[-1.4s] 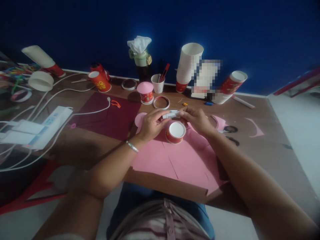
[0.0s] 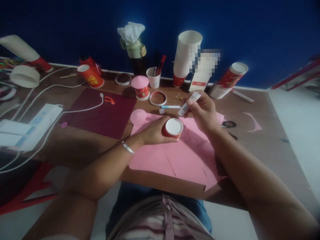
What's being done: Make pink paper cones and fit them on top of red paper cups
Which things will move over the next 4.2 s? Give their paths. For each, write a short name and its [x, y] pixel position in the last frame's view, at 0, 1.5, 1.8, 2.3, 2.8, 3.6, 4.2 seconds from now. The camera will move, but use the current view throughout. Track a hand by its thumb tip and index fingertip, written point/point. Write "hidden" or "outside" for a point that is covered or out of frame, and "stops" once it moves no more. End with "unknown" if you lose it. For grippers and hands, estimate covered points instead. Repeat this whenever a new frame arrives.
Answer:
white glue stick: [189, 104] [186, 107] [187, 108] [190, 111] [193, 116] [191, 123] [188, 135]
right hand: [187, 101]/[188, 102] [174, 108]/[189, 111] [173, 110]/[188, 112] [178, 112]/[190, 116] [180, 116]/[190, 118] [178, 124]/[185, 121] [180, 136]/[183, 130]

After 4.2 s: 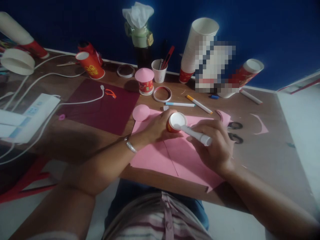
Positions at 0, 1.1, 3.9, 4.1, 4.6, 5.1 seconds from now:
white glue stick: [197, 135] [196, 138] [176, 112] [173, 110] [179, 107] [183, 106]
right hand: [188, 136]/[192, 130] [185, 141]/[191, 132] [166, 118]/[169, 113] [165, 114]/[168, 108] [167, 112]/[174, 109] [171, 110]/[179, 108]

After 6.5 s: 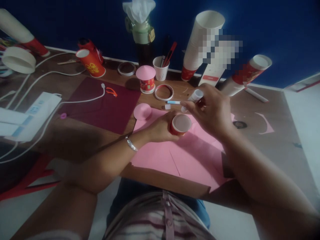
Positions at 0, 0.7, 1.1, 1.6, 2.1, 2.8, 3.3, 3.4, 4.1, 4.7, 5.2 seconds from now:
white glue stick: [193, 99] [197, 102] [195, 102] [200, 104] [204, 109] [204, 115] [189, 118] [186, 118] [178, 119] [183, 121] [199, 96]
short red paper cup with white top: [181, 125] [180, 126] [179, 125] [180, 125] [179, 125] [179, 125] [178, 126] [177, 127] [175, 130] [176, 127] [179, 127]
left hand: [182, 135]/[182, 122] [182, 134]/[185, 121] [182, 135]/[184, 122] [182, 136]/[185, 119] [180, 135]/[187, 118] [180, 136]/[184, 120] [178, 134]/[183, 126] [178, 134]/[183, 127] [177, 132]/[178, 129] [177, 133]/[185, 129] [183, 144]/[182, 116]
right hand: [179, 103]/[191, 106] [185, 103]/[196, 108] [186, 103]/[195, 107] [189, 105]/[199, 109] [192, 110]/[201, 113] [193, 115]/[204, 119] [176, 121]/[184, 120] [175, 121]/[182, 120] [170, 121]/[173, 120] [172, 126]/[178, 122] [208, 95]/[207, 99]

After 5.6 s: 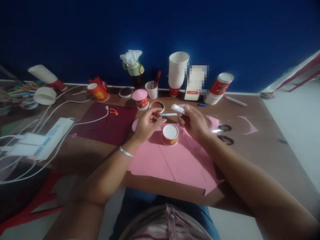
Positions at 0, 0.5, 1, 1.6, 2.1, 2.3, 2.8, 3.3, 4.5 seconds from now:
white glue stick: [179, 109] [174, 110] [170, 109] [169, 111] [172, 110] [178, 105] [173, 112] [170, 114] [171, 115]
left hand: [165, 120]/[162, 110] [180, 112]/[176, 108] [176, 110]/[170, 109] [174, 112]/[169, 110] [175, 114]/[171, 107] [163, 118]/[163, 114] [164, 117]/[163, 110] [162, 118]/[161, 112] [158, 116]/[159, 117]
right hand: [185, 103]/[180, 108] [185, 104]/[180, 111] [181, 108]/[181, 110] [178, 109]/[178, 111] [180, 109]/[179, 110] [184, 105]/[184, 108] [179, 110]/[180, 111] [177, 115]/[176, 113] [182, 112]/[178, 107]

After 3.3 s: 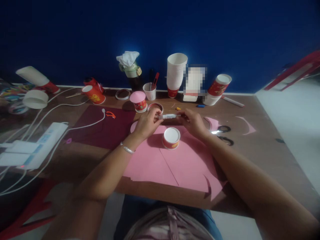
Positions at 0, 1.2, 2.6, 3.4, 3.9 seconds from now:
left hand: [161, 120]/[160, 114] [157, 118]/[159, 119] [138, 133]/[142, 121] [141, 122]/[138, 117] [142, 130]/[138, 118]
right hand: [177, 118]/[176, 115] [182, 114]/[177, 109] [197, 110]/[193, 105] [196, 103]/[191, 89] [198, 97]/[193, 86]

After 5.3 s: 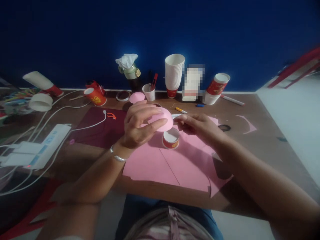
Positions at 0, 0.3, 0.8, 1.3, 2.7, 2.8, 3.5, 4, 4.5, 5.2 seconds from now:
pink paper cone: [162, 119] [171, 121] [173, 133] [172, 134] [172, 135] [172, 135] [172, 136] [171, 137] stops
left hand: [161, 119]/[159, 121] [163, 123]/[164, 120] [162, 128]/[157, 137] [167, 133]/[158, 138] [167, 133]/[161, 137] [167, 133]/[161, 137] [168, 133]/[160, 137] [166, 129]/[159, 138] [168, 130]/[159, 138] [174, 128]/[165, 131]
right hand: [180, 115]/[179, 128] [182, 123]/[187, 130] [182, 131]/[188, 139] [179, 132]/[184, 139] [179, 132]/[182, 139] [179, 133]/[183, 139] [177, 132]/[182, 139] [177, 133]/[182, 140] [176, 134]/[182, 140] [175, 143]/[181, 147]

